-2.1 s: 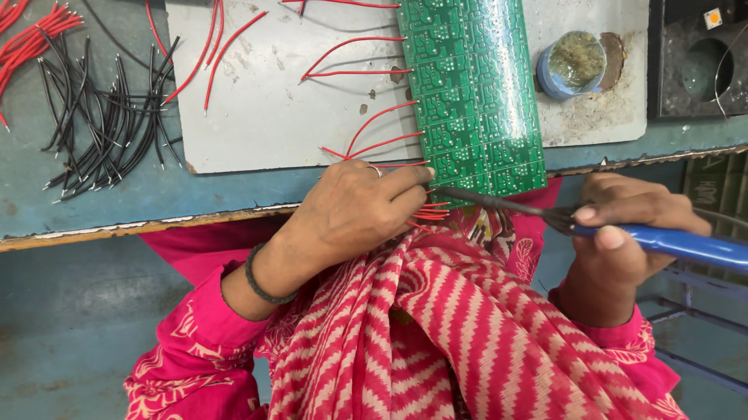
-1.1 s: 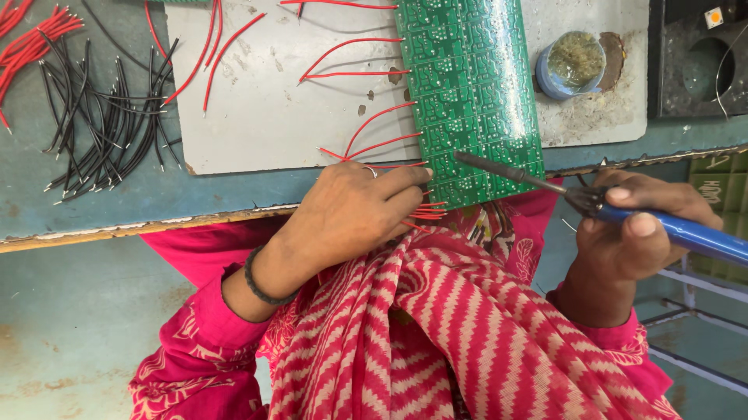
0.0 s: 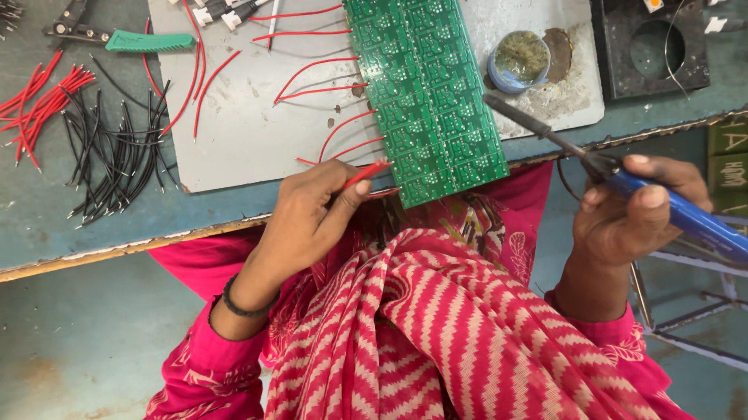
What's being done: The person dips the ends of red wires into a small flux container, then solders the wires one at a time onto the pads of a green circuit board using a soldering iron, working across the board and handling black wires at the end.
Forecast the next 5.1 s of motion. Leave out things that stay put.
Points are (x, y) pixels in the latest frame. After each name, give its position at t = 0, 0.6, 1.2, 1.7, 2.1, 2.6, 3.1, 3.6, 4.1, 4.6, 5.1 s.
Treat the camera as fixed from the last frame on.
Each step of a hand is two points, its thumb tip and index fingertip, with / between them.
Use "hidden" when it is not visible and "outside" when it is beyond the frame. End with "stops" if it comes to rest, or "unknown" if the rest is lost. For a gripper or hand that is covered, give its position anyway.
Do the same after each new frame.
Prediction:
blue-handled soldering iron: (637, 189) (610, 159) (555, 75) (573, 25) (537, 100) (603, 162) (711, 164) outside outside stops
small bunch of red wires: (362, 176) (215, 90) (442, 41) outside (371, 8) (353, 40) (346, 53) (321, 59) (305, 67) (308, 71) (313, 68)
left hand: (365, 186)/(359, 188) (235, 104)/(251, 128) (433, 54)/(424, 48) outside (377, 17)/(367, 12) (360, 47)/(355, 51) (355, 61)/(351, 59) (327, 70)/(328, 70) (314, 80)/(305, 89) (314, 84)/(307, 91) (321, 78)/(318, 84)
right hand: (657, 195)/(661, 177) (604, 182)/(614, 139) (478, 130)/(549, 70) (492, 86)/(560, 24) (465, 148)/(522, 103) (573, 169)/(613, 134) outside/(732, 148) outside outside outside outside

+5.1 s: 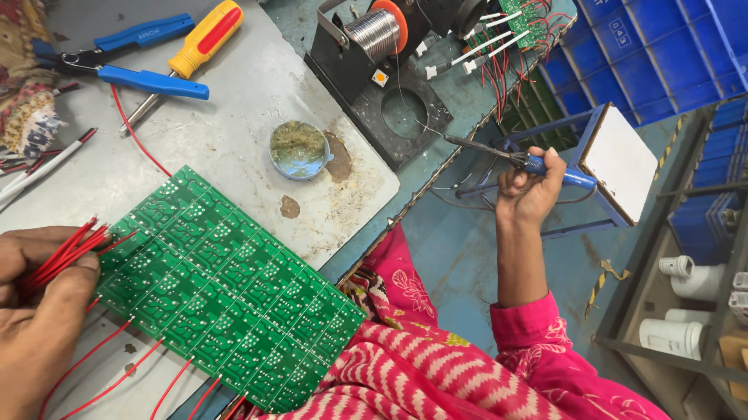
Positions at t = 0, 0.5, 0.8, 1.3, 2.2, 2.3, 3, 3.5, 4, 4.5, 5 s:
blue-handled soldering iron: (528, 163) (487, 113) (393, 108) (345, 131) (333, 125) (333, 128) (316, 147) (329, 134) (319, 136) (324, 135) (333, 132)
small bunch of red wires: (67, 255) (96, 205) (124, 209) (134, 209) (140, 203) (140, 202) (145, 199) (140, 197) stops
left hand: (87, 261)/(88, 266) (113, 223)/(107, 210) (139, 223)/(129, 210) (147, 222)/(137, 215) (151, 217)/(133, 205) (152, 217)/(131, 206) (159, 213)/(135, 210) (155, 212)/(130, 207) stops
right hand: (554, 153)/(534, 154) (519, 102)/(503, 126) (428, 84)/(412, 108) (350, 104)/(347, 123) (328, 104)/(327, 121) (326, 103)/(327, 121) (307, 127)/(309, 141) (328, 109)/(325, 125) (313, 115)/(311, 129) (319, 110)/(317, 128) (336, 108)/(330, 123)

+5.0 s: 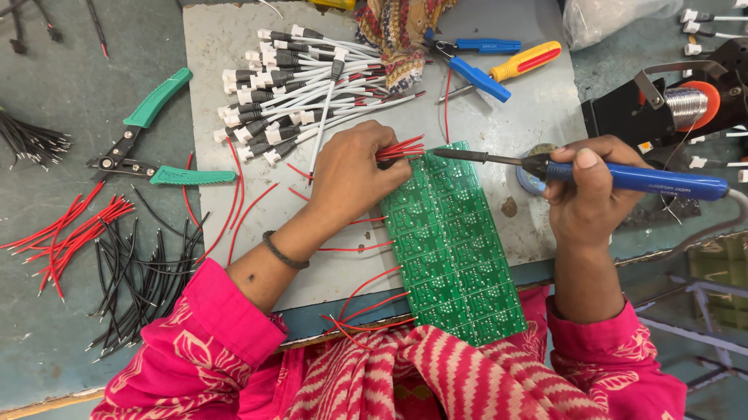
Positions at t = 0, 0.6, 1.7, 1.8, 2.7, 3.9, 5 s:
blue-handled soldering iron: (568, 171) (579, 173) (576, 184) (573, 186) (552, 191) (552, 195) (578, 188)
small bunch of red wires: (399, 149) (395, 148) (384, 181) (385, 183) (392, 184) (395, 184) (369, 146)
left hand: (403, 164)/(385, 155) (400, 162)/(386, 152) (390, 186)/(388, 174) (392, 189)/(389, 176) (397, 194)/(394, 180) (399, 194)/(395, 182) (373, 154)/(378, 149)
right hand: (588, 154)/(567, 163) (604, 156)/(578, 166) (605, 166)/(580, 176) (600, 167)/(575, 178) (569, 171)/(550, 184) (570, 181)/(546, 186) (607, 175)/(580, 183)

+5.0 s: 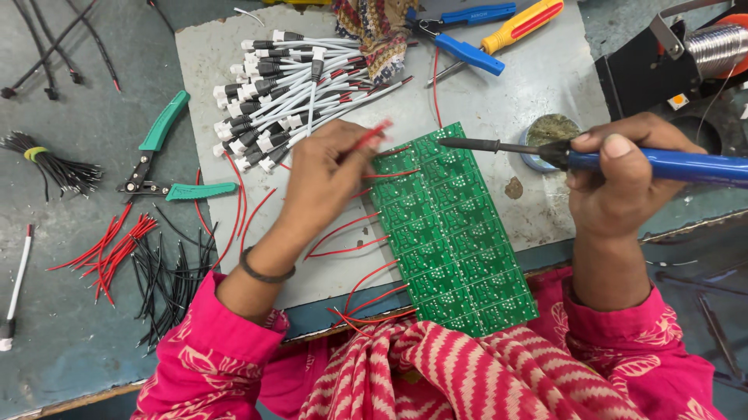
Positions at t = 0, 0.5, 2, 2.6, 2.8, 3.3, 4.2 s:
blue-handled soldering iron: (593, 157) (591, 167) (573, 187) (565, 198) (565, 200) (587, 172) outside
small bunch of red wires: (367, 139) (394, 200) (410, 221) (411, 218) (411, 217) (413, 214) (391, 206)
left hand: (371, 147)/(377, 140) (394, 203)/(397, 184) (407, 225)/(399, 213) (408, 223)/(398, 211) (408, 220)/(399, 210) (410, 219)/(401, 206) (392, 206)/(392, 197)
right hand: (623, 139)/(597, 151) (624, 148)/(612, 154) (596, 172)/(575, 176) (573, 191)/(559, 195) (578, 193)/(565, 195) (629, 157)/(607, 161) outside

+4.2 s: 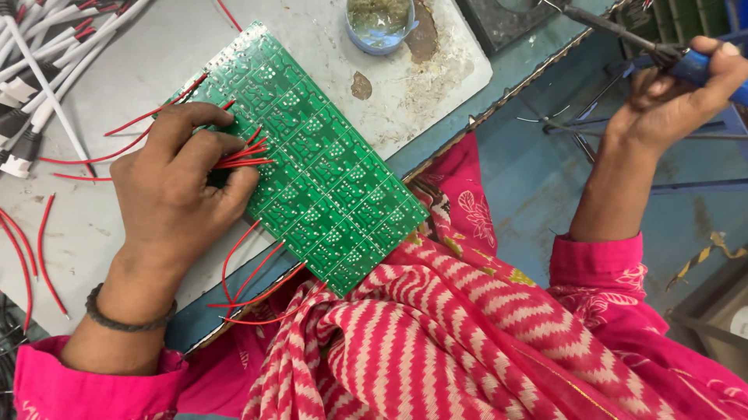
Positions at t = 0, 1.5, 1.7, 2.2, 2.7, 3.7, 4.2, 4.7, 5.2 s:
blue-handled soldering iron: (690, 66) (704, 57) (701, 55) (703, 45) (661, 55) (502, 23) (475, 59) (462, 78) (467, 73)
small bunch of red wires: (240, 156) (249, 155) (249, 156) (251, 151) (241, 158) (301, 145) (305, 147) stops
left hand: (242, 157)/(233, 146) (246, 162)/(235, 152) (255, 155)/(241, 145) (254, 155)/(244, 146) (247, 159)/(240, 145) (304, 160)/(277, 133) (304, 158)/(278, 144) stops
right hand: (745, 47)/(695, 51) outside/(716, 42) outside/(715, 37) outside/(712, 36) (698, 32)/(663, 33) outside/(501, 22) (501, 29)/(479, 51) (476, 52)/(471, 55) (485, 44)/(479, 47)

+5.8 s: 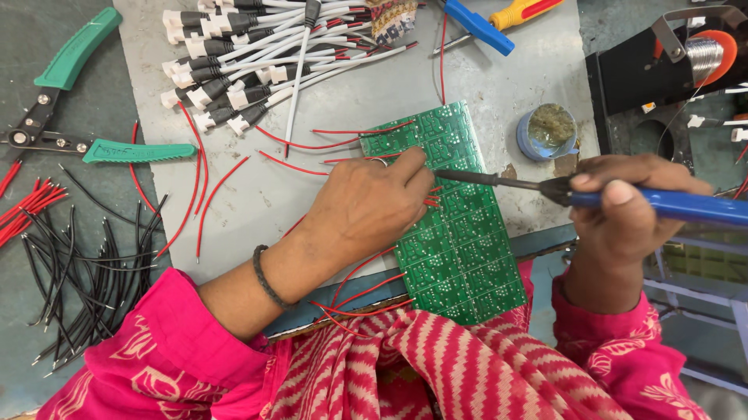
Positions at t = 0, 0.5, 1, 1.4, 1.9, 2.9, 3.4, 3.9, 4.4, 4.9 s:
blue-handled soldering iron: (590, 196) (615, 194) (717, 242) (737, 266) (740, 260) outside (684, 222) (643, 210) (620, 214) (580, 224)
small bunch of red wires: (429, 199) (425, 197) (402, 196) (374, 196) (375, 196) (381, 194) (396, 176) (403, 205) (406, 227) (406, 232)
left hand: (416, 203)/(407, 190) (413, 205)/(404, 189) (398, 209)/(389, 184) (378, 199)/(365, 184) (378, 199)/(367, 183) (387, 198)/(379, 183) (385, 172)/(406, 152) (407, 203)/(415, 186) (410, 219)/(406, 206) (410, 215)/(402, 208)
right hand: (616, 182)/(602, 181) (659, 184)/(629, 187) outside/(736, 228) outside outside outside (715, 208)/(695, 212) (669, 199)/(646, 210) (654, 201)/(635, 214) (609, 213)/(584, 217)

